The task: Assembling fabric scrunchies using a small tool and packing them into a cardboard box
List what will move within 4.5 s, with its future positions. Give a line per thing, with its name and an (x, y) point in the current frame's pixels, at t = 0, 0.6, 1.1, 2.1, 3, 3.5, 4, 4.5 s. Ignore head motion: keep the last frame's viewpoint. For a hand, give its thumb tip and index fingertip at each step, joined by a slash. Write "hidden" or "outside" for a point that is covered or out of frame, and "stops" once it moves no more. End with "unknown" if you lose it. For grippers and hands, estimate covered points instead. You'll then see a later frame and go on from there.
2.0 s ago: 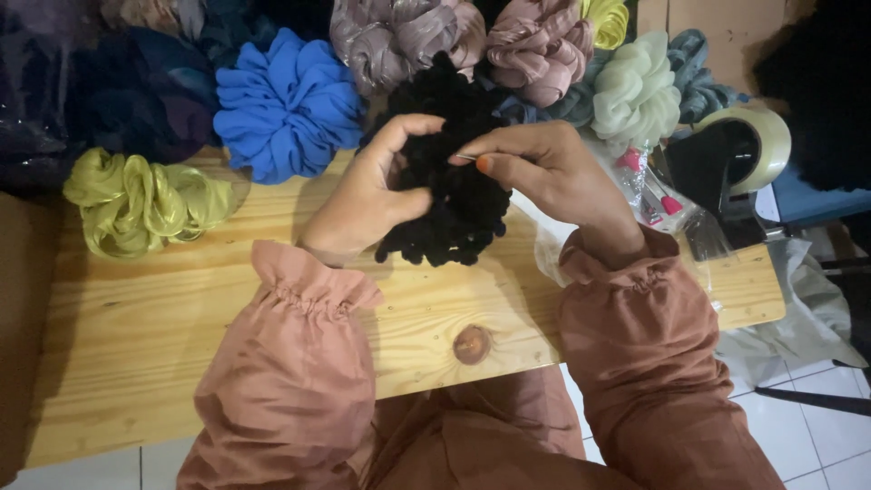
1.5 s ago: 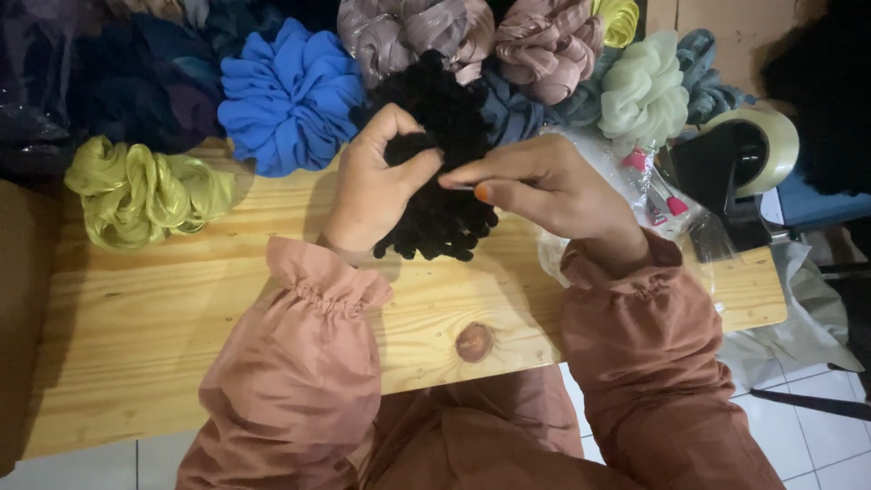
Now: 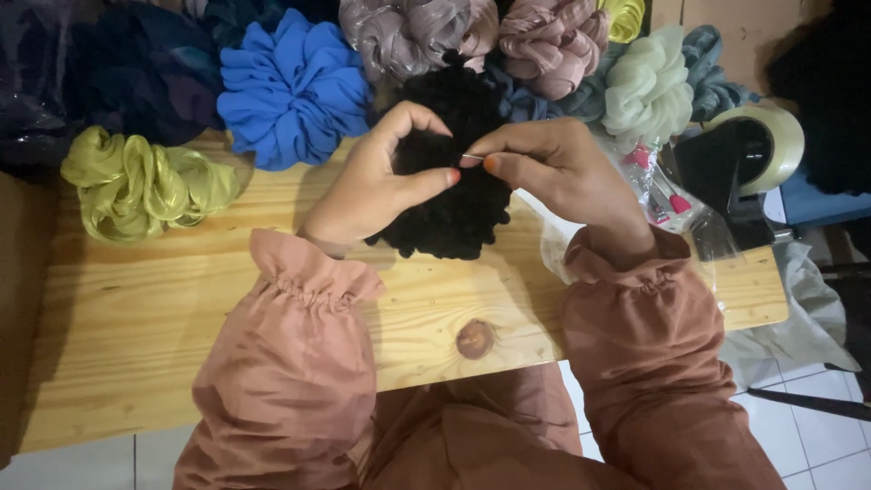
black ruffled scrunchie: (442, 163) (440, 156) (436, 143) (436, 149) (438, 149) (438, 157) (450, 146) (438, 147)
black thread snips: (476, 158) (468, 180) (478, 157) (466, 167) (469, 160) (471, 168) (477, 150) (472, 155)
left hand: (458, 175)/(448, 127) (444, 137)/(434, 124) (459, 161)/(427, 101) (421, 112)/(401, 84) (426, 138)/(399, 72) (425, 125)/(405, 71) (450, 104)/(440, 52) (431, 95)/(420, 47)
right hand: (490, 155)/(466, 157) (475, 181)/(456, 174) (487, 157)/(468, 159) (475, 169)/(454, 160) (477, 162)/(455, 153) (477, 169)/(456, 162) (481, 154)/(463, 141) (478, 155)/(461, 150)

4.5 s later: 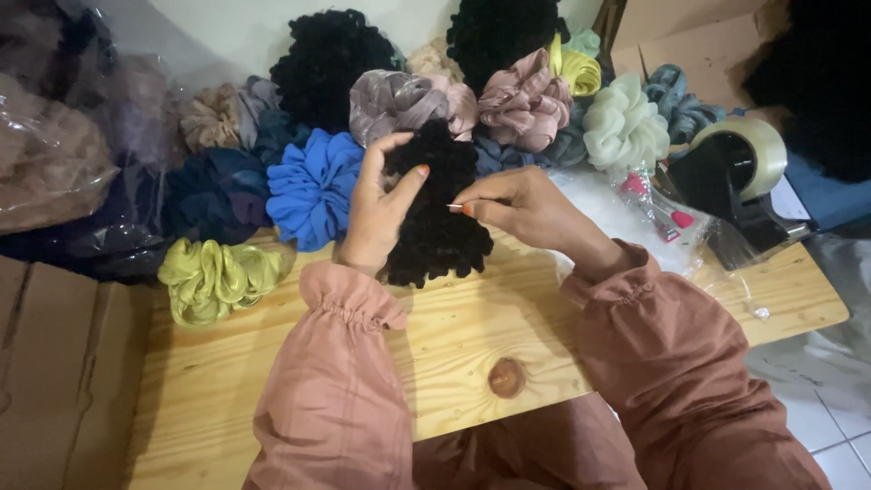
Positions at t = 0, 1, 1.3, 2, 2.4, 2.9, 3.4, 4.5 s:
black ruffled scrunchie: (437, 207) (457, 202) (448, 207) (446, 205) (446, 203) (448, 209) (445, 207) (422, 235)
black thread snips: (463, 207) (481, 215) (471, 226) (467, 232) (478, 220) (473, 227) (479, 212) (565, 210)
left hand: (423, 167)/(409, 134) (468, 229)/(450, 162) (462, 238)/(438, 169) (456, 236)/(439, 160) (446, 227)/(426, 156) (444, 215)/(438, 175) (451, 217)/(419, 158) (384, 180)/(390, 170)
right hand: (468, 206)/(453, 205) (486, 212)/(467, 216) (475, 223)/(458, 223) (472, 231)/(456, 229) (487, 220)/(472, 223) (477, 228)/(458, 217) (484, 211)/(467, 210) (544, 217)/(544, 204)

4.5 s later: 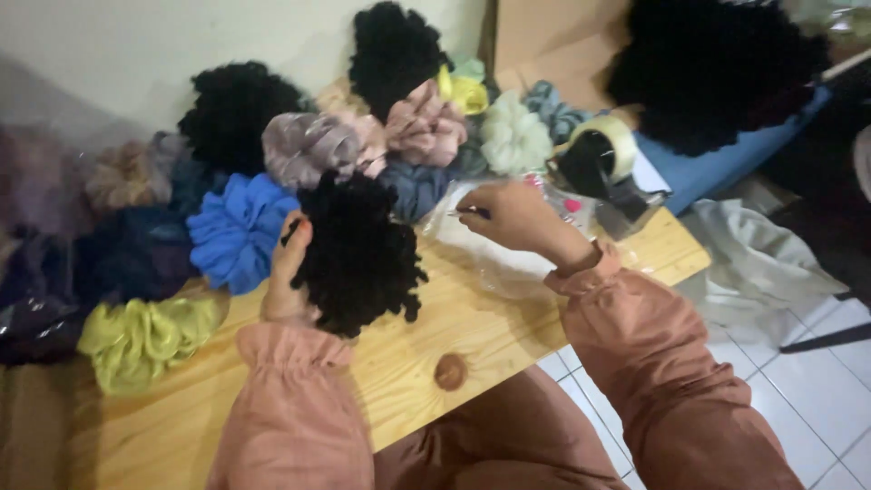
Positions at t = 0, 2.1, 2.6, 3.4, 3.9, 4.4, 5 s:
black ruffled scrunchie: (354, 255) (374, 257) (330, 282) (70, 475) (379, 305) (390, 338) (380, 349)
black thread snips: (474, 211) (515, 225) stops
brown cardboard mailer box: (558, 54) hidden hidden (388, 366) (397, 376) (394, 352) (389, 348)
left hand: (307, 210)/(313, 200) (341, 234)/(333, 232) (278, 262)/(264, 257) (244, 392)/(217, 344) (340, 355)/(315, 313) outside/(458, 454) outside/(413, 464)

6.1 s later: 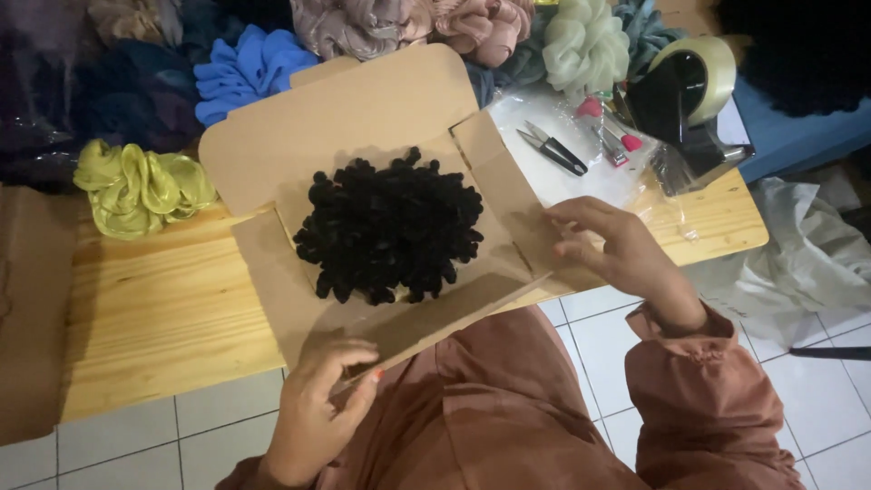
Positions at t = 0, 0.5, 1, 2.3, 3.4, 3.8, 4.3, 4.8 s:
brown cardboard mailer box: (388, 218) (387, 215) (381, 213) (376, 215) (385, 186) (394, 205) (388, 205) (388, 200)
left hand: (371, 370)/(371, 357) (375, 372)/(379, 362) (362, 342)/(362, 328) (289, 377)/(306, 351) (309, 286)/(309, 284) (326, 301)/(345, 291) (321, 387)/(340, 339) (349, 363)/(348, 337)
right hand: (558, 252)/(545, 215) (562, 244)/(542, 232) (503, 261)/(483, 244) (494, 273)/(490, 264) (491, 285)/(491, 277) (498, 248)/(486, 248) (517, 240)/(498, 247) (509, 340)/(477, 243)

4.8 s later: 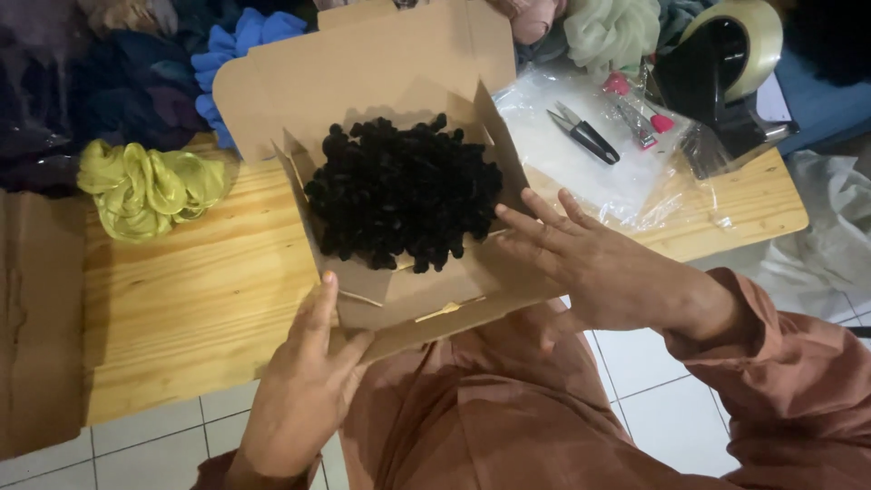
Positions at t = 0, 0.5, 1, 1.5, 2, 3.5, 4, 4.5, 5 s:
brown cardboard mailer box: (401, 193) (397, 173) (394, 171) (396, 171) (394, 172) (391, 165) stops
left hand: (367, 361)/(365, 336) (345, 299)/(315, 266) (378, 315)/(352, 261) (395, 306)/(373, 250) (392, 301)/(370, 250) (392, 308)/(370, 247) (397, 294)/(361, 253) (368, 313)/(345, 259) (367, 292)/(348, 286)
right hand: (531, 337)/(496, 238) (513, 228)/(510, 210) (490, 275)/(498, 213) (494, 270)/(490, 210) (498, 264)/(484, 217) (427, 302)/(406, 240) (409, 279)/(376, 237) (391, 288)/(404, 268) (456, 267)/(479, 254)

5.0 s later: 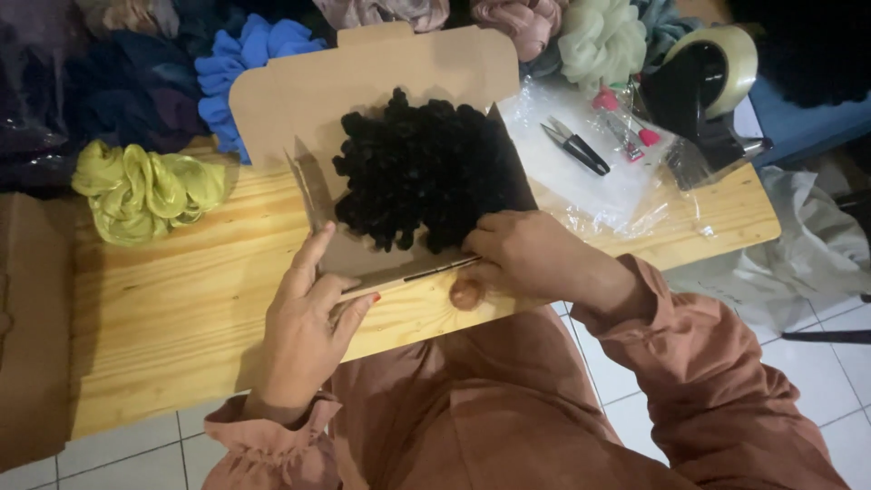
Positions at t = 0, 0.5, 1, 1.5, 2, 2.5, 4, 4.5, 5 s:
black ruffled scrunchie: (425, 171) (399, 211) (418, 230) (452, 221) (437, 229) (412, 229) (427, 233) (420, 228) (438, 223)
left hand: (374, 298)/(354, 292) (375, 295)/(354, 287) (421, 295)/(394, 190) (434, 251)/(406, 221) (436, 229)/(408, 211) (324, 230)/(299, 157) (390, 239)/(402, 202) (427, 261)/(411, 192) (425, 254)/(410, 193)
right hand: (462, 274)/(483, 262) (428, 239)/(405, 189) (427, 254)/(421, 226) (505, 170)/(509, 128) (449, 215)/(441, 176) (451, 209)/(443, 174) (463, 202)/(443, 156) (431, 255)/(414, 215) (437, 84)/(424, 39)

